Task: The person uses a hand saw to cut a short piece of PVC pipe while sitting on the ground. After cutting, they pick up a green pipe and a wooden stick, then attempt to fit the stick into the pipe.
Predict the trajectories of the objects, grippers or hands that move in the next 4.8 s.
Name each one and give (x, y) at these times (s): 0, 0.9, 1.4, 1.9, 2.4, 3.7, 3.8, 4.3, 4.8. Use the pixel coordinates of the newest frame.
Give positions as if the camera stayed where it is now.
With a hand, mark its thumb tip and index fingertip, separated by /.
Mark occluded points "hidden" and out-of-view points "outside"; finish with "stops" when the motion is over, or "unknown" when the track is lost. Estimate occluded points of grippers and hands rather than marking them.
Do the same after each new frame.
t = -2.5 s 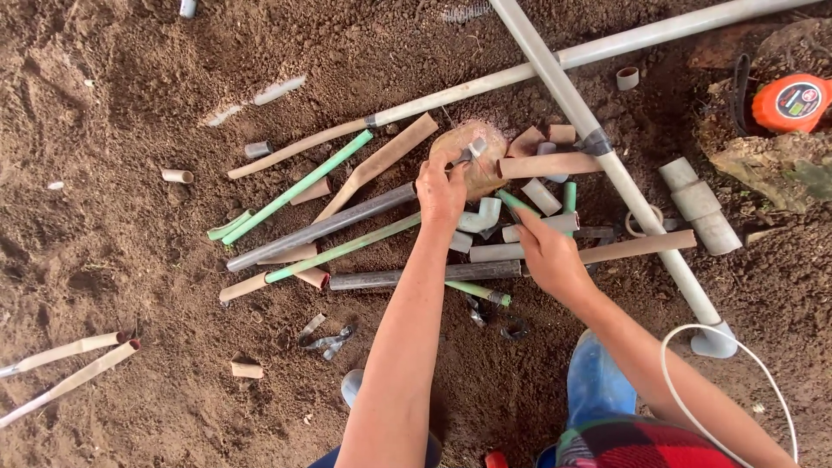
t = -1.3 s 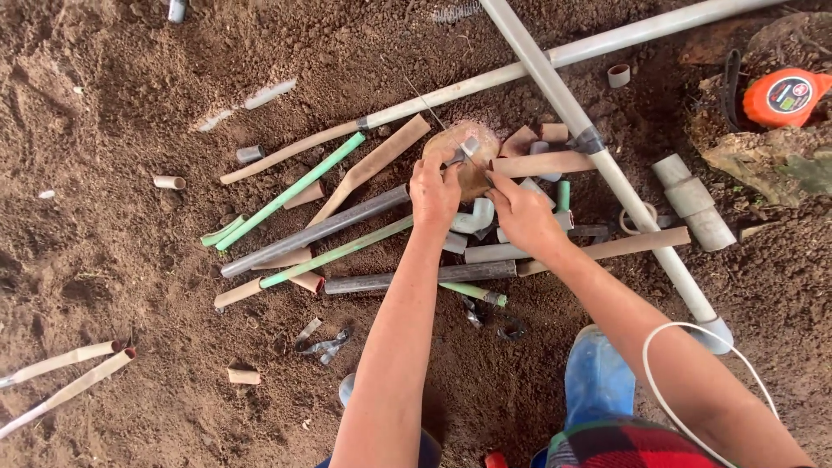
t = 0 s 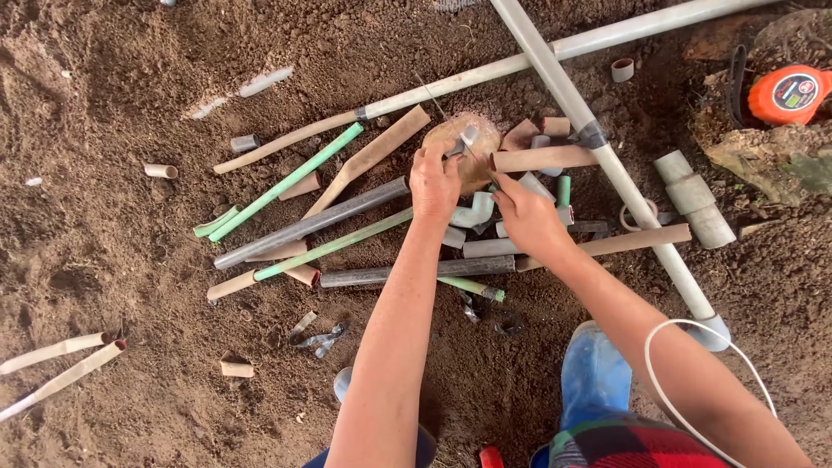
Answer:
thin hacksaw blade: (456, 133) (486, 179) (453, 132) (476, 156) (484, 168) (475, 147) (483, 156) (465, 137) (466, 131)
left hand: (463, 154)/(456, 146) (451, 156)/(448, 151) (461, 160)/(442, 144) (465, 159)/(448, 146) (461, 151)/(448, 144) (456, 145)/(448, 134) (453, 141)/(448, 132) (455, 152)/(450, 143) (454, 154)/(449, 142)
right hand: (497, 193)/(495, 172) (524, 243)/(517, 220) (498, 186)/(495, 167) (517, 218)/(514, 198) (524, 238)/(520, 216) (518, 209)/(513, 188) (524, 228)/(520, 205) (504, 197)/(503, 176) (502, 180)/(501, 162)

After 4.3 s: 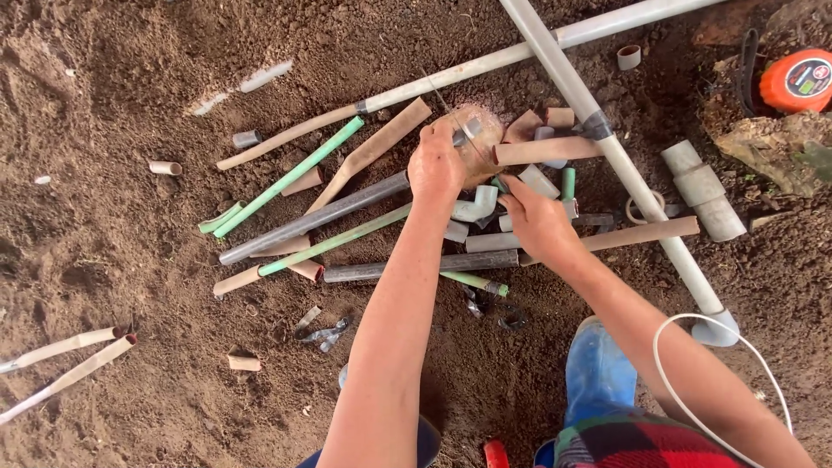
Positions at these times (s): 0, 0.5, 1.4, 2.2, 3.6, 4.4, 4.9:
thin hacksaw blade: (465, 137) (466, 130) (473, 142) (463, 130) (460, 130) (481, 160) (452, 123)
left hand: (456, 152)/(451, 142) (455, 153)/(450, 141) (445, 119)/(464, 129) (465, 154)/(452, 142) (457, 146)/(448, 140) (451, 152)/(449, 145) (457, 154)/(452, 146)
right hand: (504, 196)/(503, 175) (502, 179)/(501, 161) (509, 205)/(510, 186) (508, 188)/(499, 169) (508, 187)/(500, 168) (523, 222)/(514, 201) (495, 174)/(490, 158)

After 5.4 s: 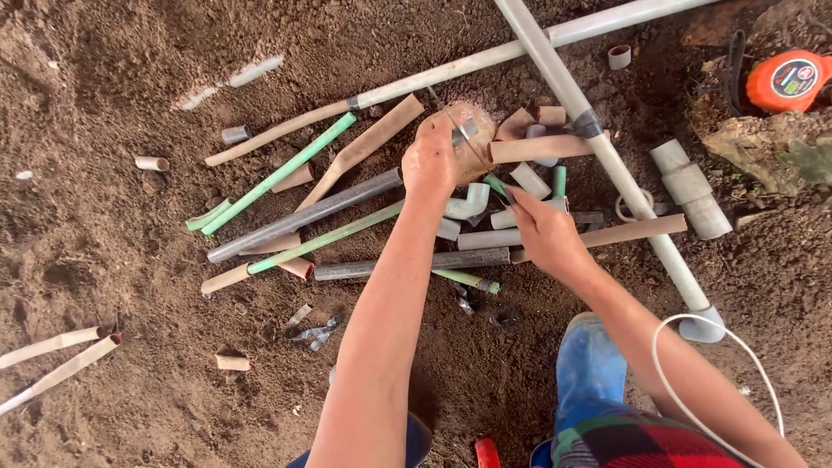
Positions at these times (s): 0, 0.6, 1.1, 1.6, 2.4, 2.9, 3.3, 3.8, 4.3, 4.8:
thin hacksaw blade: (471, 144) (478, 153) (474, 151) (442, 115) (473, 150) (471, 146) (464, 136) (448, 117) (481, 153) (493, 168)
left hand: (462, 150)/(446, 138) (440, 119)/(452, 126) (460, 153)/(448, 142) (453, 149)/(443, 140) (446, 117)/(464, 129) (455, 149)/(452, 146) (466, 153)/(454, 143) (453, 154)/(452, 147) (449, 124)/(460, 144) (464, 142)/(455, 142)
right hand: (515, 207)/(506, 186) (522, 220)/(515, 199) (510, 214)/(508, 195) (487, 177)/(482, 156) (514, 212)/(511, 193) (513, 210)/(510, 191) (504, 196)/(503, 177) (490, 176)/(490, 154) (518, 213)/(517, 192) (534, 241)/(532, 214)

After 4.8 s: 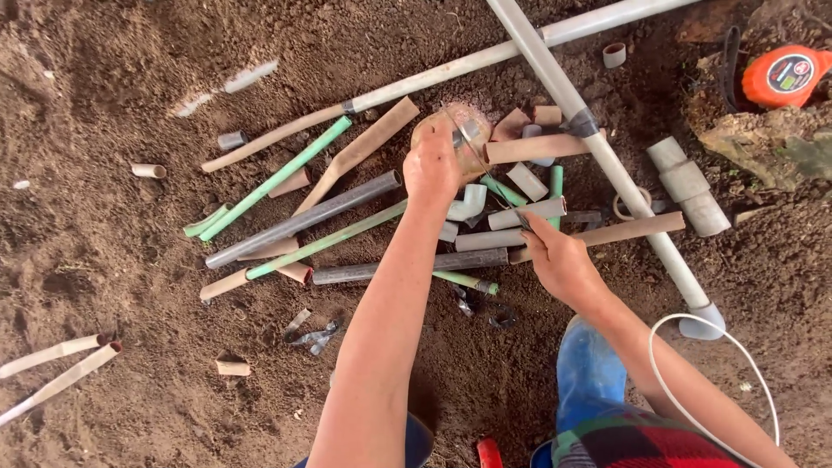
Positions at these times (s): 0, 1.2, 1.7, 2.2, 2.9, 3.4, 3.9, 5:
thin hacksaw blade: (485, 168) (488, 161) (481, 172) (487, 173) (488, 165) (490, 167) (457, 129) (474, 154)
short gray PVC pipe with fitting: (465, 133) (444, 144) (446, 138) (447, 151) (461, 128) stops
left hand: (456, 143)/(447, 144) (458, 158)/(425, 150) (455, 158)/(439, 153) (456, 160)/(437, 130) (456, 137)/(446, 125) (459, 135)/(446, 127) (453, 141)/(445, 137) (456, 144)/(450, 137)
right hand: (527, 239)/(526, 213) (522, 227)/(519, 212) (517, 233)/(516, 217) (521, 227)/(521, 213) (526, 223)/(519, 201) (527, 228)/(520, 206) (503, 195)/(494, 173) (520, 226)/(514, 201)

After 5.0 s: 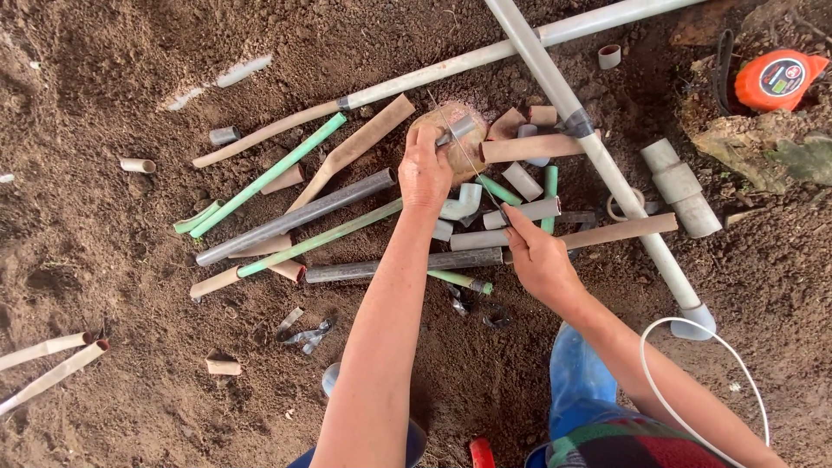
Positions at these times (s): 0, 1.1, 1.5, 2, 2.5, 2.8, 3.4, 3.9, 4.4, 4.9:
thin hacksaw blade: (467, 157) (460, 146) (442, 118) (450, 136) (467, 158) (455, 135) (463, 147) (452, 122) (451, 117) (462, 133)
left hand: (449, 146)/(442, 139) (446, 150)/(441, 139) (444, 149)/(438, 137) (449, 150)/(443, 140) (433, 129)/(445, 128) (450, 148)/(444, 136) stops
right hand: (512, 231)/(506, 205) (507, 218)/(501, 192) (491, 190)/(484, 163) (493, 194)/(487, 165) (505, 215)/(501, 187) (498, 203)/(494, 176) (503, 207)/(499, 179) (498, 194)/(494, 166) (496, 191)/(493, 165) (504, 208)/(502, 178)

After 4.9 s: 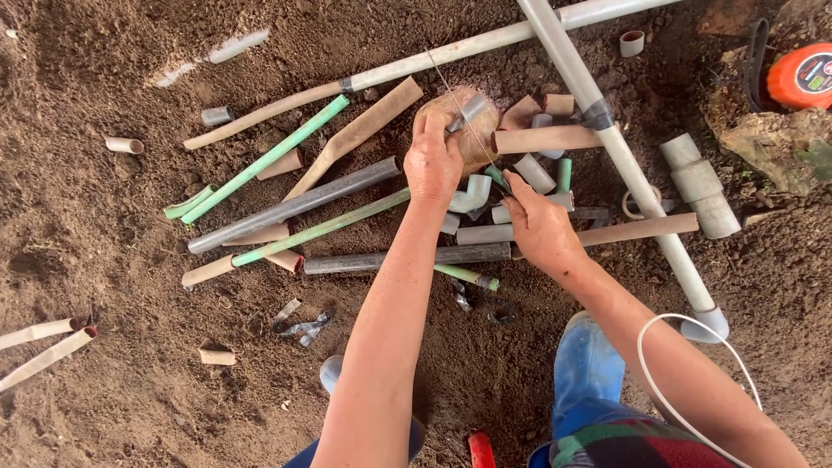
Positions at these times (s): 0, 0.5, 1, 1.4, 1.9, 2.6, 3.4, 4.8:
right hand: (508, 201)/(507, 171) (511, 209)/(509, 179) (511, 211)/(510, 181) (508, 202)/(508, 172) (508, 209)/(509, 178) (510, 201)/(509, 173) (509, 190)/(506, 163) (516, 218)/(514, 188)

